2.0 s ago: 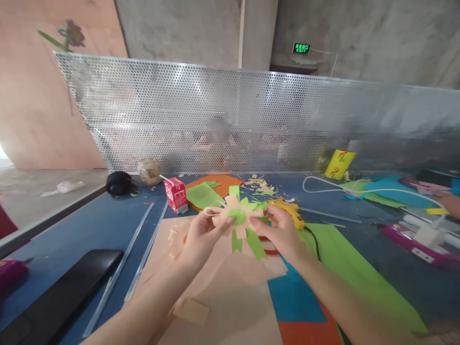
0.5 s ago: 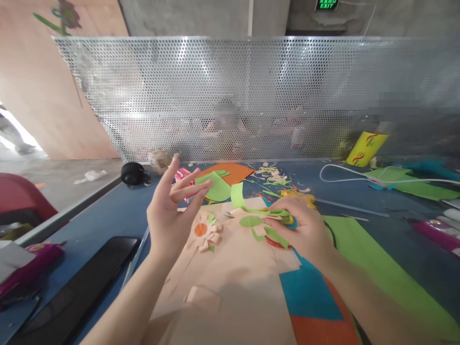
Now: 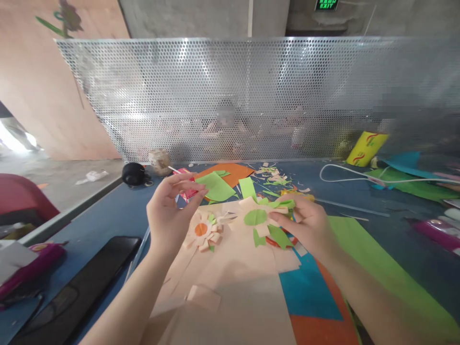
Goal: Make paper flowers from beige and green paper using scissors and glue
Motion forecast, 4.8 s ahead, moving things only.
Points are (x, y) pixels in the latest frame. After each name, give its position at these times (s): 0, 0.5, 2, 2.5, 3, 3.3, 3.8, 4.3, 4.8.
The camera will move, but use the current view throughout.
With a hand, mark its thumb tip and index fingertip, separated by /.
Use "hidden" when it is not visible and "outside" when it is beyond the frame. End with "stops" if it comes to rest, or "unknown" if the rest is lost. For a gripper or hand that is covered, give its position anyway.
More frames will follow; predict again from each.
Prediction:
beige and green paper flower with ribbon tails: (256, 218) (256, 229) (249, 230) (251, 233) (249, 230) (251, 232) (249, 228) (249, 233) (248, 240)
left hand: (206, 191)/(194, 176) (203, 192)/(198, 178) (229, 223)/(228, 197) (229, 231)/(231, 205) (231, 245)/(233, 215) (229, 236)/(234, 213) (228, 220)/(233, 203) (225, 202)/(229, 199) (230, 207)/(230, 201)
right hand: (272, 214)/(275, 212) (270, 222)/(270, 218) (265, 229)/(266, 226) (277, 232)/(269, 231) unknown

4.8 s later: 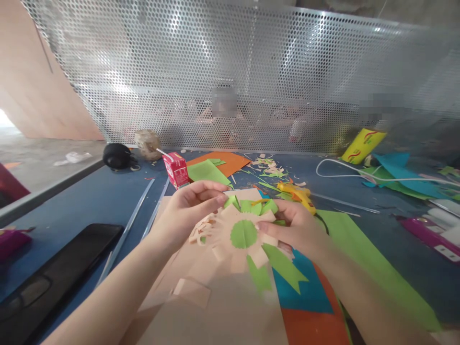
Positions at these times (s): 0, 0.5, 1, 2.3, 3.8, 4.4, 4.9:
beige and green paper flower with ribbon tails: (244, 234) (243, 230) (243, 228) (243, 227) (242, 226) (243, 224) (256, 221)
left hand: (226, 197)/(226, 190) (225, 196)/(223, 191) (227, 194)/(223, 193) (227, 196)/(225, 190) (229, 200)/(224, 191) (224, 190)/(225, 187) (220, 231)/(216, 229)
right hand: (255, 224)/(260, 222) (255, 220)/(262, 220) (254, 219)/(260, 218) (256, 218)/(257, 217) (256, 218)/(260, 219) (256, 216)/(258, 216) (287, 235)/(275, 238)

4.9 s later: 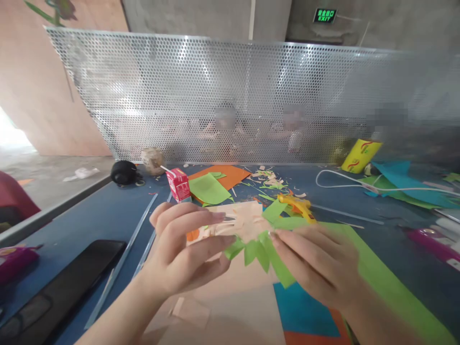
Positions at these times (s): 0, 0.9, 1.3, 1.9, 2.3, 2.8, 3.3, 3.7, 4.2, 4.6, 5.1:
beige and green paper flower with ribbon tails: (253, 236) (252, 243) (252, 243) (252, 242) (252, 242) (252, 243) (251, 242) (250, 236) (249, 233) (247, 227) (243, 238)
left hand: (220, 246)/(215, 244) (235, 255)/(232, 258) (232, 256)/(233, 257) (233, 242)/(235, 261) (231, 246)/(236, 263) (236, 247)/(236, 261) (235, 245)/(236, 260) (230, 246)/(238, 244) (204, 196)/(208, 186) (216, 208)/(215, 198) (220, 208)/(226, 197)
right hand: (284, 249)/(271, 252) (281, 264)/(275, 259) (282, 263)/(276, 261) (283, 264)/(274, 260) (282, 259)/(273, 258) (284, 263)/(272, 258) (283, 260)/(271, 256) (283, 255)/(271, 252) (261, 224)/(263, 223) (257, 220)/(262, 220) (254, 230)/(258, 226)

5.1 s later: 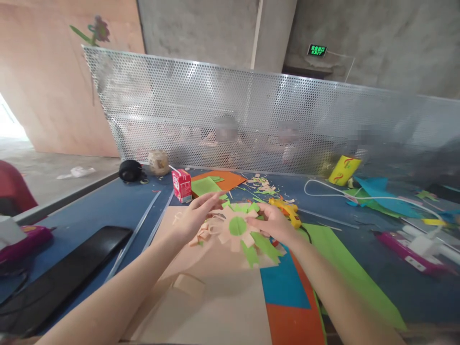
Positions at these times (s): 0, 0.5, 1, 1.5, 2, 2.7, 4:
beige and green paper flower with ribbon tails: (237, 226) (235, 228) (235, 226) (235, 225) (235, 224) (234, 226) (246, 187)
left hand: (220, 200)/(225, 192) (224, 205)/(225, 204) (222, 204)/(220, 198) (222, 204)/(217, 199) (219, 201)/(217, 197) (223, 210)/(221, 196) (219, 199)/(218, 198)
right hand: (246, 219)/(250, 218) (244, 220)/(244, 217) (244, 219)/(244, 216) (243, 218)/(245, 217) (243, 217)/(246, 217) (242, 219)/(244, 218) (258, 202)/(260, 201)

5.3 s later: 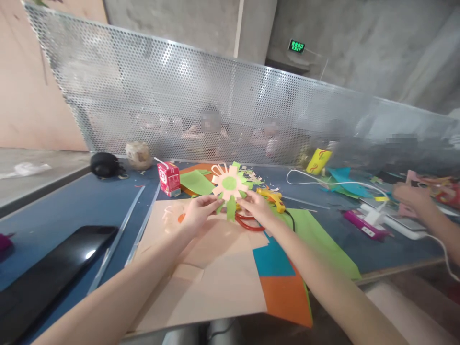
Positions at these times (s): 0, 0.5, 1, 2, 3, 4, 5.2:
beige and green paper flower with ribbon tails: (229, 183) (232, 177) (234, 182) (232, 184) (231, 185) (228, 190) (225, 201)
left hand: (226, 200)/(222, 201) (213, 189)/(216, 194) (215, 193)/(213, 189) (216, 192)/(214, 180) (192, 177)/(190, 173) (208, 191)/(208, 184) (213, 189)/(230, 187)

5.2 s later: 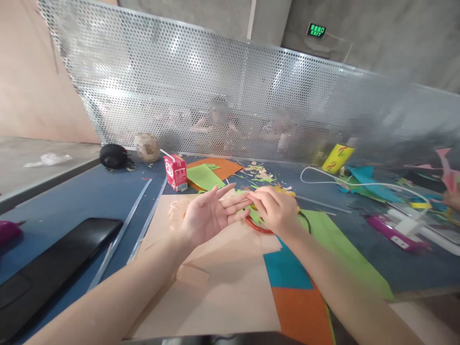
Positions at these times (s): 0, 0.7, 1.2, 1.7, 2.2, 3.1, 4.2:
small folded beige paper strip: (193, 276) (193, 276) (193, 276) (193, 276) (193, 276) (193, 276) (197, 233)
left hand: (221, 186)/(240, 184) (215, 184)/(235, 186) (218, 185)/(245, 192) (215, 185)/(243, 194) (217, 181)/(231, 187) (208, 197)/(214, 194) (204, 190)/(208, 191)
right hand: (253, 198)/(250, 197) (242, 213)/(239, 210) (253, 202)/(252, 203) (247, 208)/(243, 208) (272, 180)/(271, 192) (359, 332)/(326, 324) (202, 237)/(188, 239)

